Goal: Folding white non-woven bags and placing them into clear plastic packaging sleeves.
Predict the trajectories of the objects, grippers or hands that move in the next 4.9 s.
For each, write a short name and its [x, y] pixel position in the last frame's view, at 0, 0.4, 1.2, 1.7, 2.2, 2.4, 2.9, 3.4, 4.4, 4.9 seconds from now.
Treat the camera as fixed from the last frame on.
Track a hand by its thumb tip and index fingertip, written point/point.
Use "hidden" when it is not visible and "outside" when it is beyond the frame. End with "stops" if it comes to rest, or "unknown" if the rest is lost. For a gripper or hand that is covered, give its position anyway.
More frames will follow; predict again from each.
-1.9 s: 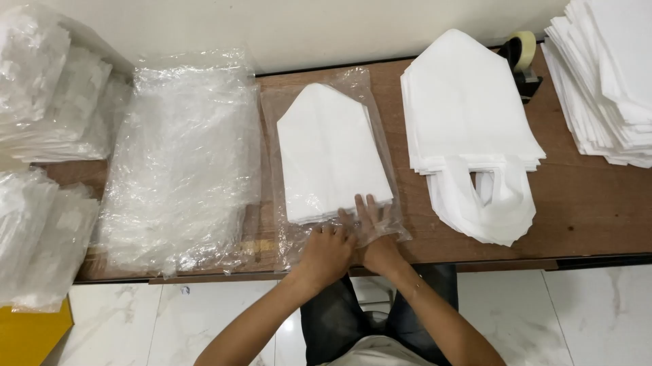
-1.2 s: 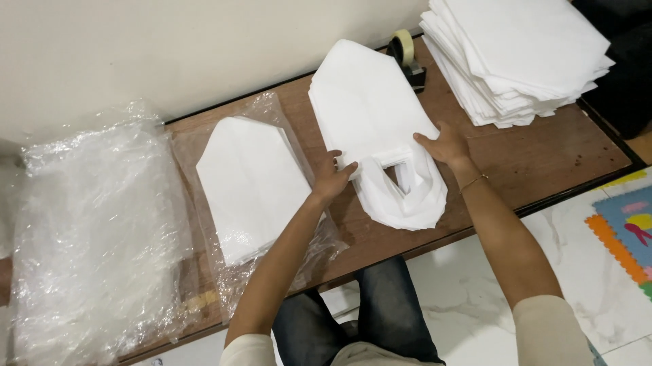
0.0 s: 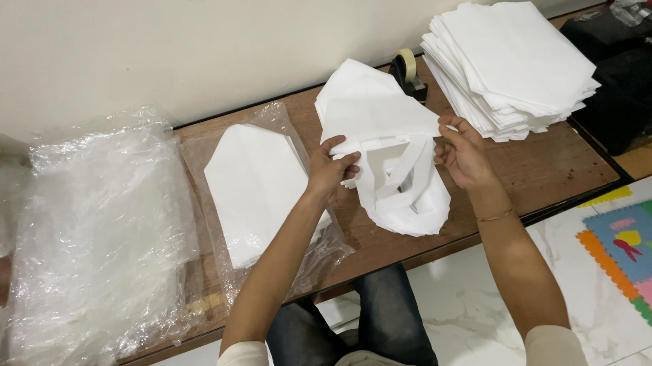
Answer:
white non-woven bag: [377, 115] [387, 126] [428, 191] [415, 287] [390, 341] [366, 330] [293, 242] [255, 198] [254, 187] [254, 187]
left hand: [358, 156]/[343, 141] [364, 148]/[349, 140] [344, 283]/[355, 254] [277, 256]/[280, 250] [309, 234]/[304, 242] [323, 240]/[310, 245] [306, 259]/[303, 256] [278, 269]/[280, 265] [277, 273]/[282, 272] [279, 280]/[281, 281]
right hand: [441, 125]/[441, 122] [464, 179]/[463, 174] [447, 232]/[438, 224] [480, 350]/[472, 341] outside outside [310, 297]/[304, 291] [256, 243]/[261, 239] [264, 261]/[250, 244] [251, 274]/[258, 266]

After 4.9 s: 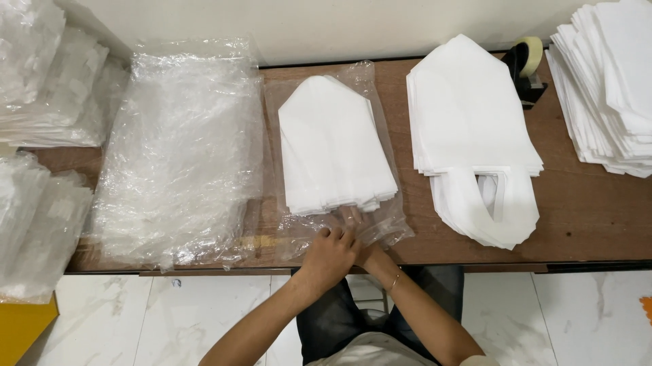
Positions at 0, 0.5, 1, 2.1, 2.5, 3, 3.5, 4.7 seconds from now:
white non-woven bag: [471, 110] [471, 110] [478, 108] [495, 127] [510, 181] [525, 212] [440, 318] [339, 154]
left hand: [350, 246]/[351, 247] [442, 188]/[444, 170] [460, 161]/[444, 140] [488, 141]/[464, 119] [498, 222]/[486, 194] [379, 252]/[396, 235] [366, 188]/[358, 191] [375, 238]/[373, 233]
right hand: [322, 231]/[330, 225] [493, 186]/[491, 172] [528, 151]/[549, 150] [576, 194]/[576, 183] [542, 195]/[523, 189] [548, 265]/[542, 246] outside [344, 216]/[342, 208]

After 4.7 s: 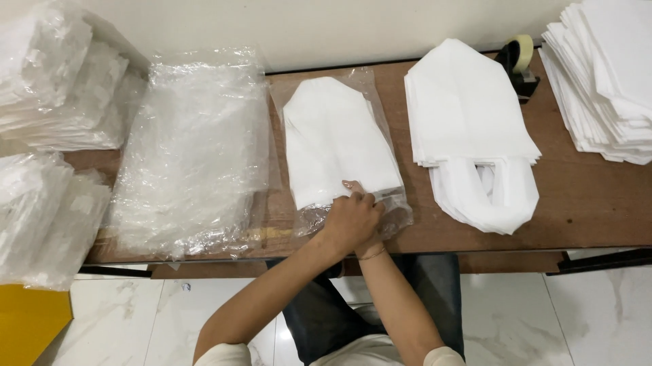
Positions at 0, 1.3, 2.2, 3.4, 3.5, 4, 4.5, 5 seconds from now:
white non-woven bag: [467, 105] [467, 105] [467, 105] [506, 92] [507, 90] [496, 98] [511, 164] [545, 218]
left hand: [373, 215]/[372, 211] [362, 214]/[362, 217] [366, 222]/[366, 220] [479, 120]/[443, 112] [483, 114]/[439, 99] [461, 126]/[444, 109] [489, 208]/[475, 183] [365, 226]/[385, 207]
right hand: [345, 199]/[343, 193] [340, 185]/[339, 192] [358, 235]/[366, 239] [561, 96]/[575, 90] [562, 92]/[591, 77] [569, 169]/[551, 169] [527, 195]/[511, 191] [554, 280]/[553, 279]

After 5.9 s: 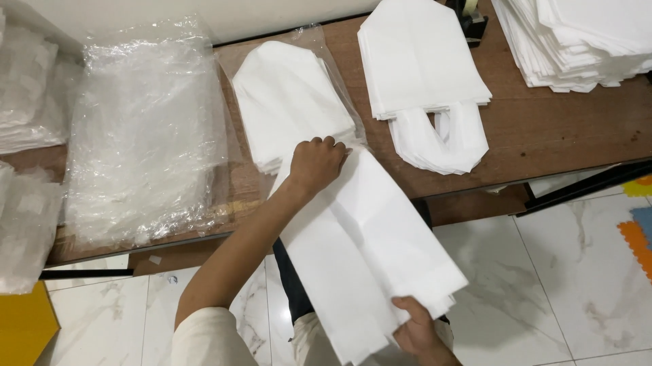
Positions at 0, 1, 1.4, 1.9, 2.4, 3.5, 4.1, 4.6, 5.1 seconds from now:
white non-woven bag: [362, 249] [290, 108] [285, 98] stops
clear plastic sleeve: [292, 110] [284, 110] [279, 109] [275, 104] [274, 102] [284, 102] [281, 102] [274, 93] [278, 102]
left hand: [346, 151]/[331, 158] [293, 168]/[293, 167] [288, 169]/[292, 164] [300, 157]/[304, 157] [308, 161]/[308, 163] [204, 33]/[216, 54] [226, 88]/[226, 95] [318, 185]/[311, 138] [316, 159]/[318, 159]
right hand: [395, 300]/[391, 274] [297, 147]/[289, 157] [283, 121]/[279, 127] [314, 140]/[309, 140] [268, 160]/[268, 161] [321, 36]/[330, 48] [323, 49]/[322, 60] [354, 163]/[356, 170] [303, 145]/[305, 135]

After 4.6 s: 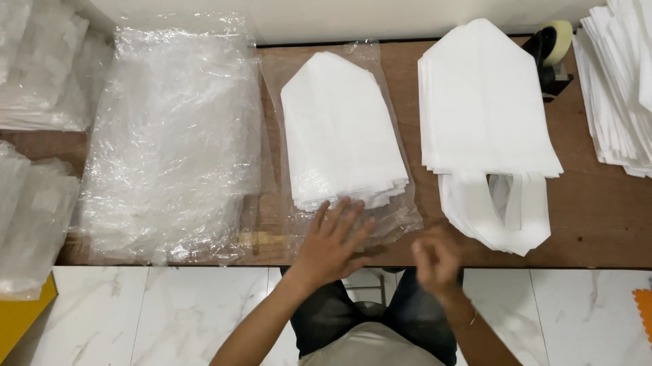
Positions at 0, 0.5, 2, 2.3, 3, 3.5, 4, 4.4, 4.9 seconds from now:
white non-woven bag: [486, 104] [486, 104] [491, 104] [492, 110] [506, 125] [492, 126] [520, 200] [529, 253] [430, 327]
left hand: [370, 260]/[378, 218] [373, 229]/[374, 228] [481, 143]/[456, 129] [486, 156]/[464, 139] [479, 158]/[454, 142] [496, 158]/[474, 136] [495, 266]/[489, 225] [358, 230]/[380, 223] [399, 191]/[384, 200]
right hand: [414, 242]/[414, 249] [359, 209]/[359, 191] [552, 141]/[584, 143] [553, 155]/[584, 147] [611, 143]/[617, 131] [574, 226]/[560, 212] [546, 237]/[532, 223] [541, 346]/[549, 323] outside

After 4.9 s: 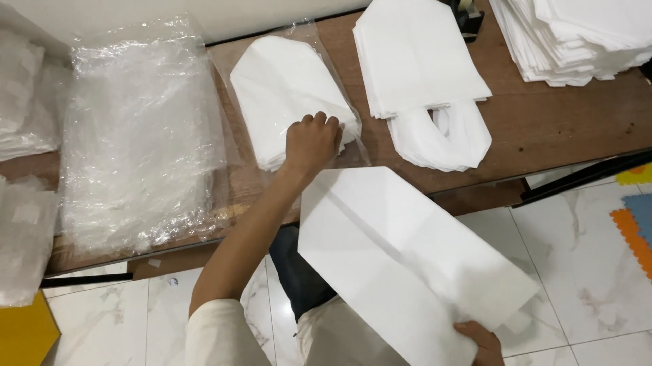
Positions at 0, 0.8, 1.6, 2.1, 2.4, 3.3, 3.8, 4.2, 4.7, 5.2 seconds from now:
white non-woven bag: [407, 264] [321, 170] [284, 95] stops
left hand: [336, 126]/[326, 137] [339, 153]/[330, 154] [278, 167]/[277, 167] [300, 157]/[301, 155] [298, 163]/[301, 159] [313, 172]/[309, 168] [407, 79]/[381, 71] [407, 79]/[382, 76] [417, 70]/[382, 48] [400, 73]/[386, 76]
right hand: [457, 324]/[460, 327] [338, 212]/[339, 199] [275, 109]/[270, 118] [311, 155]/[311, 141] [293, 159]/[287, 136] [311, 197]/[328, 201] [459, 57]/[484, 51] [475, 72]/[493, 63] [501, 40]/[505, 33] [497, 42]/[496, 34]

